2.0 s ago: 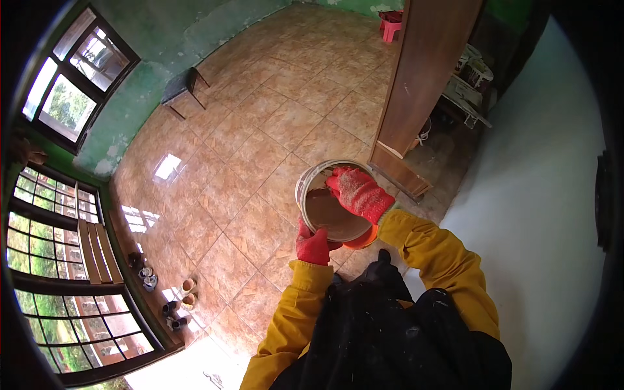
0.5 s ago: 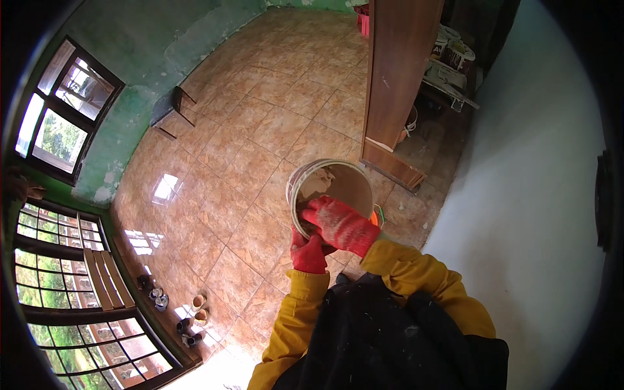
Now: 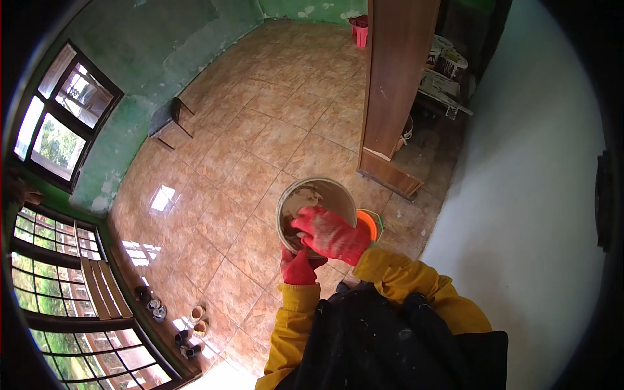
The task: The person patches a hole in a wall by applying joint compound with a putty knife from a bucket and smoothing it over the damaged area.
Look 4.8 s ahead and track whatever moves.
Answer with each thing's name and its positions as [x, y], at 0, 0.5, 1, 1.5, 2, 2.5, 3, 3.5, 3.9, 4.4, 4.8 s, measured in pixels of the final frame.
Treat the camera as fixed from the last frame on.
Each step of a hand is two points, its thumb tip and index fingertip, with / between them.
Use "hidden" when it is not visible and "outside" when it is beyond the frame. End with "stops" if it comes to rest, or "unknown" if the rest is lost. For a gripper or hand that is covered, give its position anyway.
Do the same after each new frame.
white plastic bucket: [316, 215] [297, 220] [304, 225] [351, 200] [370, 187] [371, 186] [356, 177] [292, 200] [248, 229] [215, 236] [176, 212]
red putty scraper: [295, 224] [291, 234] [302, 240] [353, 214] [372, 196] [374, 194] [360, 187] [293, 213] [252, 240] [224, 243] [180, 218]
left hand: [307, 244]/[294, 228] [292, 253]/[281, 236] [300, 258]/[287, 237] [350, 226]/[339, 210] [374, 211]/[365, 203] [383, 212]/[375, 216] [379, 198]/[370, 196] [314, 222]/[316, 224] [266, 240]/[266, 242] [208, 247]/[205, 254] [171, 228]/[164, 225]
right hand: [305, 237]/[298, 222] [334, 247]/[335, 231] [330, 247]/[326, 235] [369, 220]/[363, 215] [388, 198]/[382, 195] [389, 193]/[382, 195] [371, 191]/[369, 194] [312, 208]/[311, 209] [268, 234]/[271, 227] [234, 233]/[237, 232] [196, 199]/[197, 189]

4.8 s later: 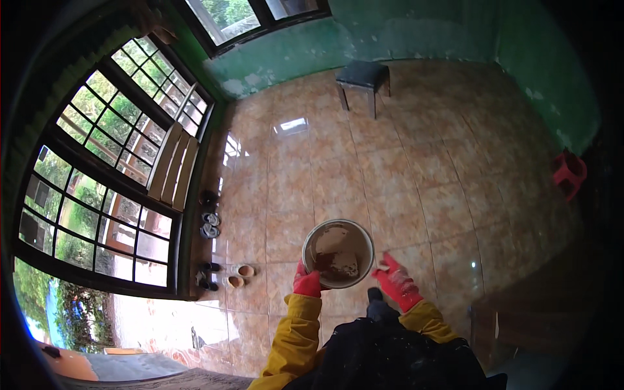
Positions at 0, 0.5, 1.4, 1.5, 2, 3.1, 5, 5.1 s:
white plastic bucket: [338, 253] [287, 152] [251, 83] [247, 80] [237, 67] [231, 55] [323, 54] [326, 55]
red putty scraper: [337, 265] [267, 153] [234, 62] [229, 59] [223, 60] [218, 40] [323, 45] [326, 46]
left hand: [319, 266]/[311, 249] [273, 172]/[265, 161] [243, 90]/[238, 91] [240, 87]/[234, 87] [230, 72]/[227, 73] [225, 59]/[222, 60] [314, 53]/[316, 53] [317, 53]/[319, 53]
right hand: [374, 271]/[382, 254] [279, 176]/[273, 169] [247, 71]/[244, 68] [244, 66]/[240, 62] [229, 67]/[231, 66] [227, 44]/[225, 44] [325, 57]/[329, 59] [330, 57]/[334, 59]

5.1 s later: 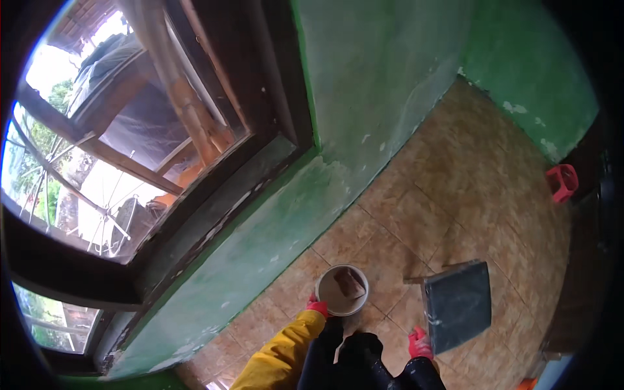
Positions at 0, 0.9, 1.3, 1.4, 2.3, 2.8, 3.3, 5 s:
white plastic bucket: [342, 291] [351, 236] stops
red putty scraper: [349, 284] [357, 234] [362, 238] stops
left hand: [324, 303]/[319, 289] [343, 243]/[338, 240] [355, 244]/[354, 240] [362, 246]/[363, 244] [350, 267]/[351, 262] [351, 275]/[351, 276] [348, 273]/[348, 273] [347, 269]/[349, 272]
right hand: [409, 337]/[413, 332] [386, 234]/[382, 231] [367, 240]/[363, 232] [380, 239]/[372, 231] [357, 270]/[350, 265] [351, 281]/[345, 276] [353, 282]/[346, 280] [360, 283]/[351, 272]

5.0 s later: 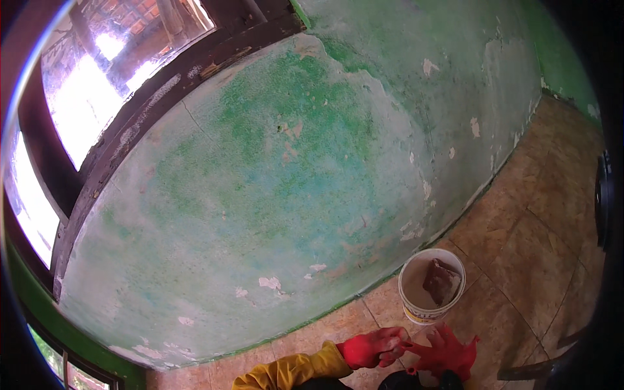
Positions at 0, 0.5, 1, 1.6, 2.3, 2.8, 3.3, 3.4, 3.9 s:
left hand: [397, 338]/[402, 345] [405, 345]/[407, 340] [402, 357]/[401, 356] [402, 353]/[402, 353] [398, 373]/[405, 370] [413, 361]/[417, 358] [413, 347]/[422, 336] [413, 349]/[424, 340] [405, 341]/[410, 336]
right hand: [423, 371]/[412, 347] [428, 338]/[413, 326] [418, 369]/[395, 364] [446, 343]/[414, 341] [430, 363]/[407, 352] [431, 362]/[432, 344] [433, 355]/[425, 344] [426, 357]/[416, 349] [433, 348]/[417, 347]

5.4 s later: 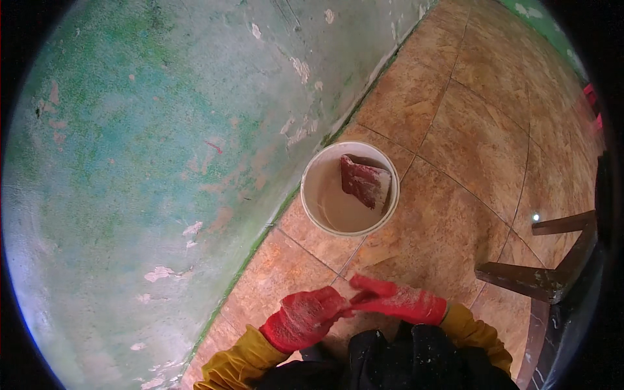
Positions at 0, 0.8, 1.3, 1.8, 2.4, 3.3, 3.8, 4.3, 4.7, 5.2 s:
white plastic bucket: [349, 188] [353, 200] [345, 206] [346, 207] [344, 206] [345, 205] [346, 204] [347, 204] [351, 205] [361, 209]
red putty scraper: [366, 182] [334, 202] [335, 215] [338, 217] [343, 225] [348, 229] [349, 229] [352, 239] stops
left hand: [344, 315]/[348, 305] [309, 210]/[312, 209] [309, 231]/[311, 218] [310, 238]/[311, 222] [312, 241]/[310, 220] [315, 239]/[314, 221] [314, 240]/[313, 223] [315, 241]/[314, 223] [322, 246]/[318, 234] [341, 263]/[332, 253]
right hand: [364, 308]/[352, 281] [333, 190]/[334, 187] [348, 186]/[355, 186] [366, 201]/[373, 195] [377, 201]/[367, 185] [390, 210]/[378, 193] [389, 215]/[378, 198] [397, 221]/[385, 208] [394, 208]/[382, 203] [406, 209]/[393, 200]

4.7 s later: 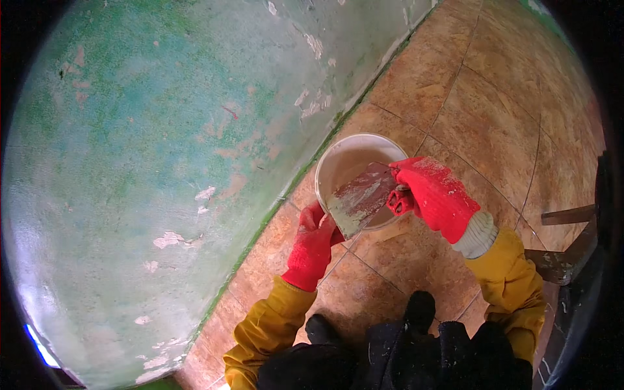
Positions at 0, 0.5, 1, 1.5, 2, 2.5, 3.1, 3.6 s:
white plastic bucket: [363, 181] [373, 187] [374, 188] [377, 186] [384, 185] [384, 185] [387, 187] [358, 199]
red putty scraper: [363, 199] [367, 199] [372, 205] [374, 206] [374, 196] [338, 181] [405, 176] [372, 174]
left hand: [333, 214]/[329, 204] [352, 232]/[343, 223] [350, 232]/[345, 227] [354, 232]/[347, 227] [348, 243]/[344, 229] [297, 267]/[298, 255] [361, 232]/[353, 232] [325, 218]/[317, 215]
right hand: [405, 174]/[393, 170] [417, 173]/[404, 166] [415, 183]/[403, 178] [425, 191]/[415, 177] [429, 209]/[416, 192] [410, 226]/[401, 208] [429, 222]/[430, 209] [422, 190]/[412, 189]

